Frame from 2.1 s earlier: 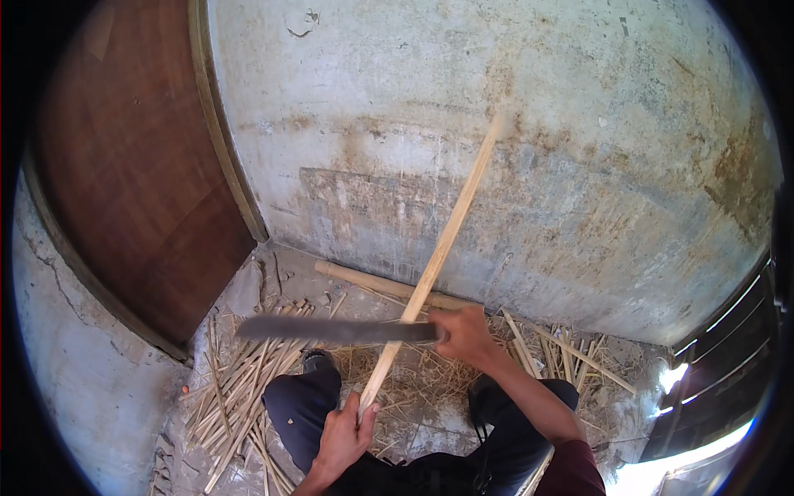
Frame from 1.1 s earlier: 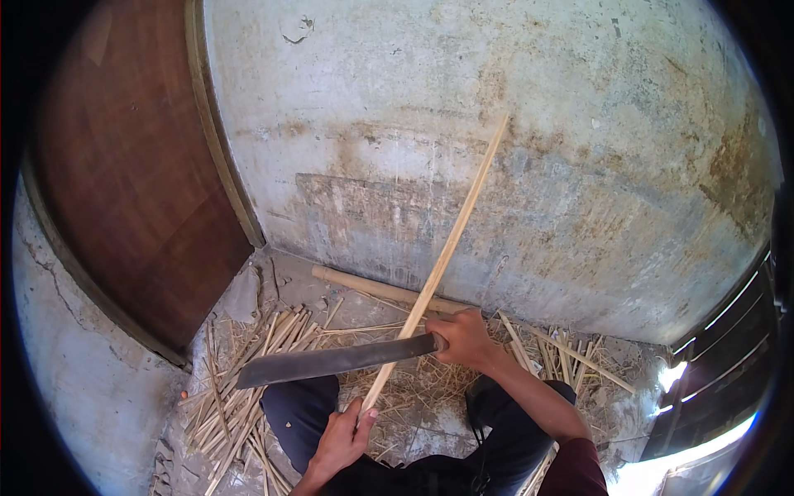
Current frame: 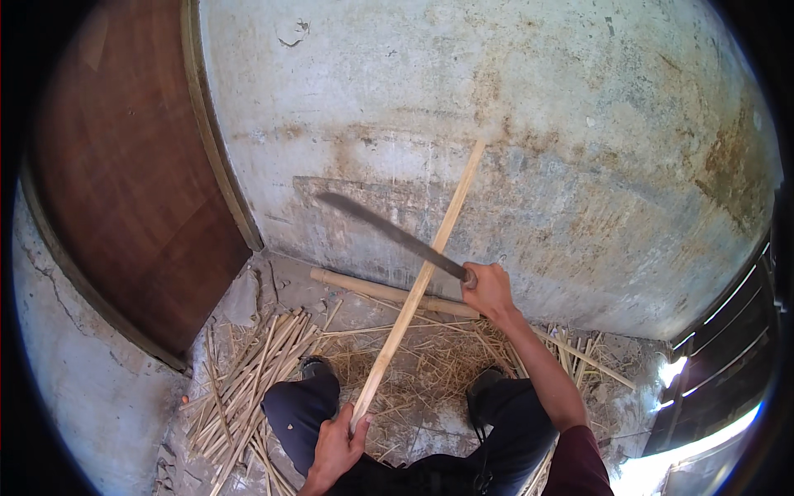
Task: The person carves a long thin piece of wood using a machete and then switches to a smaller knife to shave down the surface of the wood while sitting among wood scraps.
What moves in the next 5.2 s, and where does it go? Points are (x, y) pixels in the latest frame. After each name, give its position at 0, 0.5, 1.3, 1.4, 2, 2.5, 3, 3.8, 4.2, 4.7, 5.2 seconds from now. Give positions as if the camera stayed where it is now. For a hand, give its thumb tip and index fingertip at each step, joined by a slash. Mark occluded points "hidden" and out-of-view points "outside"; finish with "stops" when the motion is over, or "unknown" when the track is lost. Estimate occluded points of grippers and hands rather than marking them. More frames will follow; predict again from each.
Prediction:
long thin wooden strip: (419, 285) (419, 275) (420, 270) (418, 273) (434, 291) (440, 298) (424, 312) (411, 304) (408, 305) (408, 308) (405, 312)
dark-bladed machete: (403, 239) (365, 300) (378, 273) (399, 242) (436, 210) (479, 212) (458, 214) (332, 367) (351, 326) (344, 332) (387, 262)
left hand: (370, 418)/(355, 422) (370, 407)/(355, 416) (369, 411)/(356, 415) (367, 411)/(355, 417) (371, 423)/(356, 428) (363, 421)/(343, 423) (398, 378)/(375, 359) (382, 377)/(376, 378) (378, 377)/(366, 380) (378, 374)/(369, 379) (375, 383)/(365, 388)
right hand: (466, 285)/(464, 275) (443, 320)/(435, 308) (443, 314)/(439, 296) (451, 301)/(449, 284) (470, 280)/(463, 272) (450, 288)/(452, 291) (432, 302)/(434, 306) (435, 357)/(431, 343) (437, 350)/(431, 333) (427, 351)/(424, 336) (445, 321)/(443, 309)

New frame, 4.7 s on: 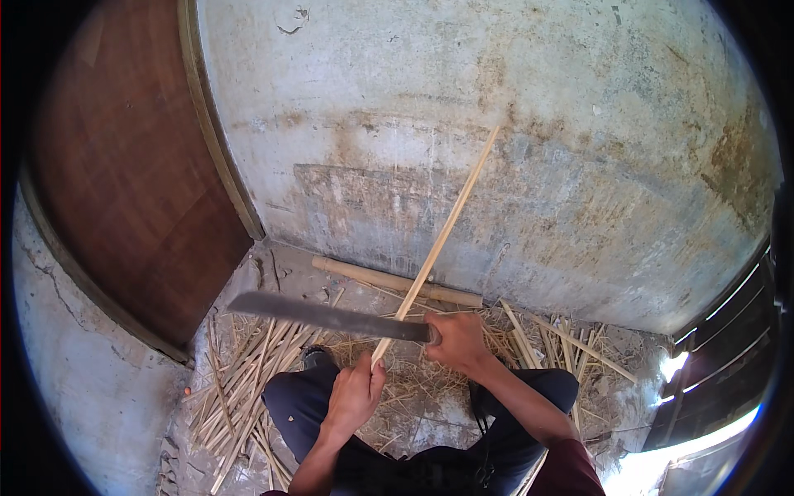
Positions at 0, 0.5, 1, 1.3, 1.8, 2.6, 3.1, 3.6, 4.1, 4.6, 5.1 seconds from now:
long thin wooden strip: (411, 296) (408, 301) (412, 308) (417, 307) (416, 313) (423, 313) (423, 318) (418, 327) (366, 335) (371, 339) (363, 359)
dark-bladed machete: (345, 321) (389, 250) (378, 275) (357, 319) (367, 311) (458, 201) (472, 197) (471, 216) (556, 272) (538, 410) (534, 411)
left hand: (380, 364)/(371, 369) (376, 374)/(367, 378) (381, 376)/(369, 378) (384, 377)/(372, 381) (381, 387)/(368, 388) (368, 406)/(359, 408) (366, 413)/(354, 415) (358, 418)/(348, 421) (335, 404)/(322, 409) (344, 388)/(330, 392) (341, 389)/(330, 392)
right hand: (430, 340)/(427, 325) (449, 310)/(447, 298) (454, 315)/(450, 304) (445, 326)/(439, 315) (450, 318)/(446, 307) (502, 253)/(499, 244) (511, 249)/(509, 247) (514, 259)/(513, 253) (572, 314)/(575, 316) (539, 429)/(541, 432) (530, 444)/(549, 439)

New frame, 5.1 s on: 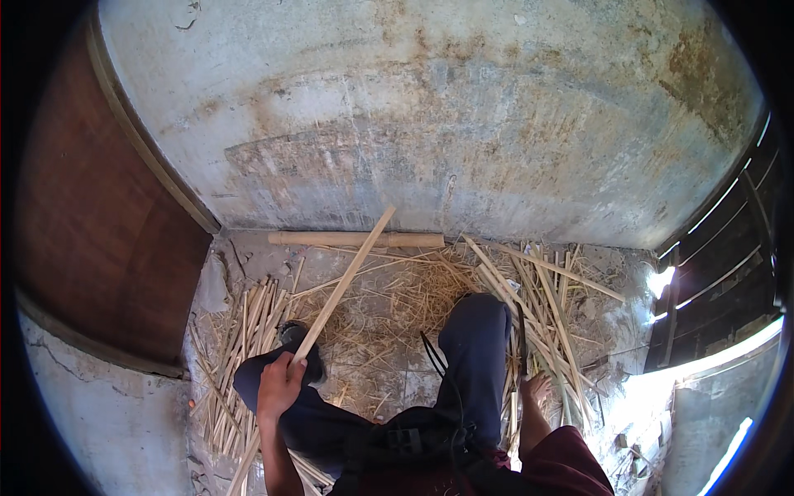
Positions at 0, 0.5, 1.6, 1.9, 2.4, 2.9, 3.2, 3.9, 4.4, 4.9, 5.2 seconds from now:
long thin wooden strip: (318, 326) (316, 327) (321, 331) (323, 333) (327, 332) (324, 335) (322, 336) (336, 291) (312, 244) (296, 259) (293, 255)
small green-handled knife: hidden hidden hidden hidden hidden hidden hidden (548, 282) (377, 240) (337, 265) (332, 262)
left hand: (303, 363)/(295, 368) (302, 364)/(293, 368) (308, 363)/(298, 367) (313, 363)/(302, 368) (314, 364)/(303, 367) (313, 367)/(302, 368) (314, 366)/(303, 367) (309, 348)/(307, 356) (319, 290)/(320, 298) (342, 294)/(314, 285) (337, 289)/(310, 282)
right hand: (525, 381)/(544, 373) (486, 399)/(506, 392) (484, 395)/(492, 391) (482, 397)/(486, 393) (482, 393)/(485, 391) (480, 386)/(482, 387) (487, 384)/(485, 385) (560, 282)/(574, 279) (392, 222)/(413, 188) (345, 245)/(362, 220) (347, 250)/(348, 236)

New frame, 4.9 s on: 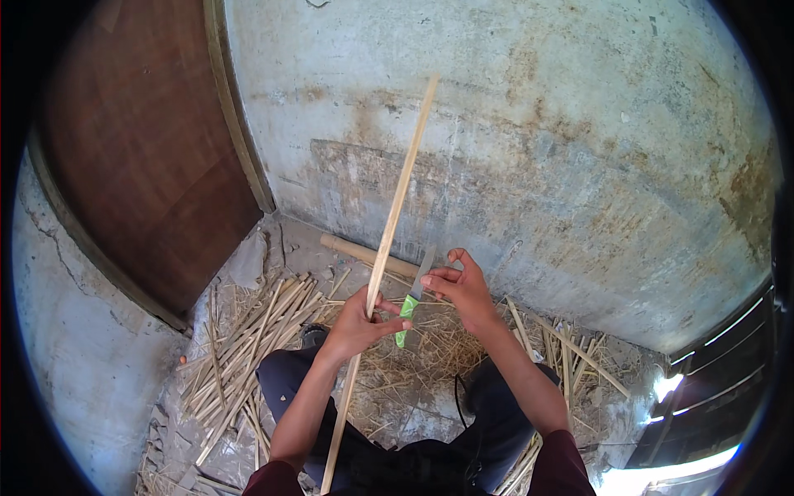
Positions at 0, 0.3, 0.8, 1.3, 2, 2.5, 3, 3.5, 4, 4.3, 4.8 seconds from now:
long thin wooden strip: (376, 277) (374, 272) (378, 269) (409, 274) (450, 278) (459, 272) (443, 257) (455, 265) (455, 265) (455, 261) (464, 262)
small green-handled knife: (414, 295) (408, 290) (443, 270) (433, 281) (472, 264) (490, 255) (452, 293) (434, 312) (440, 312) (437, 319) (435, 326)
left hand: (411, 324)/(385, 306) (405, 317)/(381, 302) (402, 302)/(386, 300) (396, 307)/(405, 315) (422, 335)/(423, 317) (377, 373)/(380, 390) (374, 360)/(376, 379) (387, 365)/(387, 381) (383, 361)/(383, 375) (388, 366)/(381, 375) (398, 371)/(390, 371)
right hand: (428, 280)/(448, 261) (428, 284)/(429, 271) (435, 283)/(427, 281) (442, 294)/(437, 282) (450, 278)/(436, 277) (471, 269)/(455, 259) (460, 302)/(454, 291) (449, 319)/(442, 305) (446, 316)/(440, 306) (442, 321)/(436, 311) (439, 326)/(431, 319)

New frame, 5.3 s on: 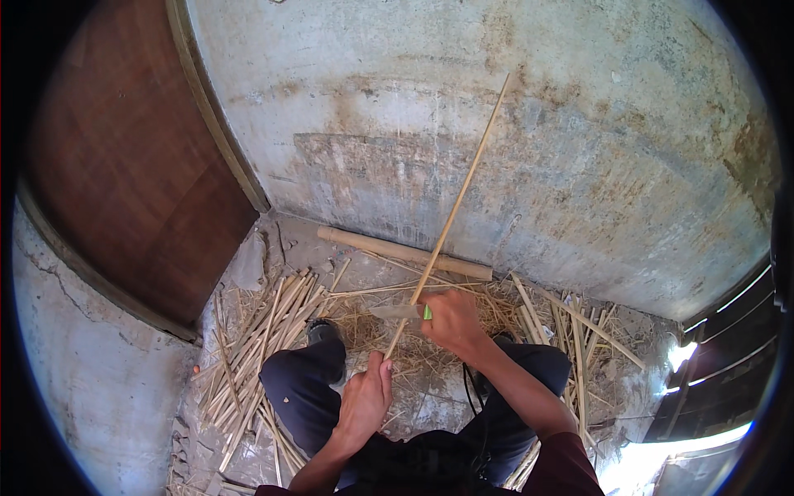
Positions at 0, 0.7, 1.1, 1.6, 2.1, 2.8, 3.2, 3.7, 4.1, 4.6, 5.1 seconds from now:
long thin wooden strip: (439, 246) (440, 245) (432, 241) (452, 248) (447, 248) (452, 283) (443, 298) (440, 308) (447, 302) (394, 304) (390, 288)
small green-handled knife: (418, 311) (421, 304) (442, 280) (443, 282) (439, 278) (507, 219) (516, 212) (506, 205) (513, 202) (549, 197) (529, 215)
left hand: (388, 363)/(381, 367) (389, 359)/(382, 362) (382, 361)/(376, 365) (391, 363)/(383, 367) (390, 364)/(383, 368) (372, 407)/(365, 406) (363, 420)/(354, 420) (358, 423)/(350, 423) (361, 421)/(352, 422) (330, 432)/(327, 430) (323, 403)/(325, 417)
right hand: (426, 317)/(420, 308) (431, 304)/(430, 296) (447, 285)/(443, 278) (446, 289)/(439, 277) (453, 280)/(447, 270) (514, 233)/(510, 224) (522, 226)/(522, 220) (514, 215)/(514, 214) (516, 208)/(516, 206) (556, 209)/(560, 212) (518, 309)/(522, 311)

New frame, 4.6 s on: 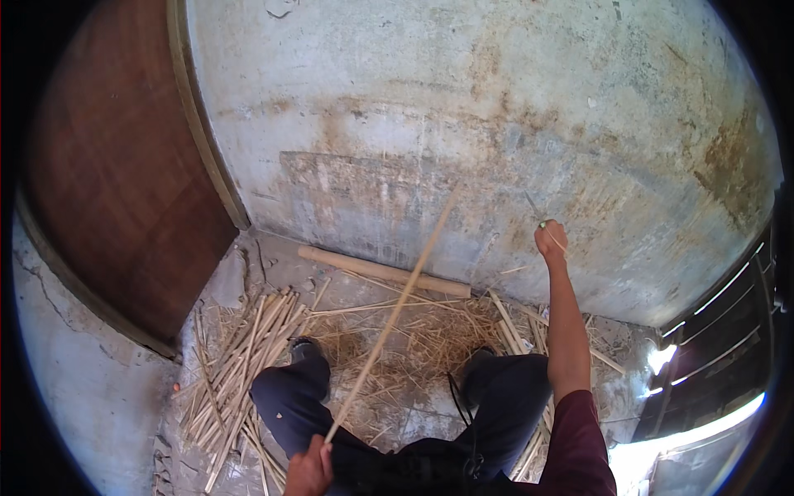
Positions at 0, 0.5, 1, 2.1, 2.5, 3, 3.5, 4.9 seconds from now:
long thin wooden strip: (393, 316) (389, 301) (391, 298) (436, 266) (442, 278) (444, 269) (449, 280) (428, 284)
small green-handled knife: (538, 216) (520, 232) (494, 255) (423, 324) (474, 255) (462, 274) (468, 271) (502, 260)
left hand: (332, 442)/(328, 440) (324, 413)/(325, 428) (339, 389)/(349, 410) (385, 369)/(384, 392) (383, 391)/(382, 409) (377, 386)/(375, 403) (378, 397)/(376, 413) (352, 404)/(351, 414)
right hand: (545, 226)/(548, 230) (508, 322)/(513, 325) (486, 260)/(482, 264) (432, 321)/(429, 314) (474, 265)/(471, 260) (466, 279)/(464, 273) (470, 274)/(466, 267) (504, 273)/(505, 280)

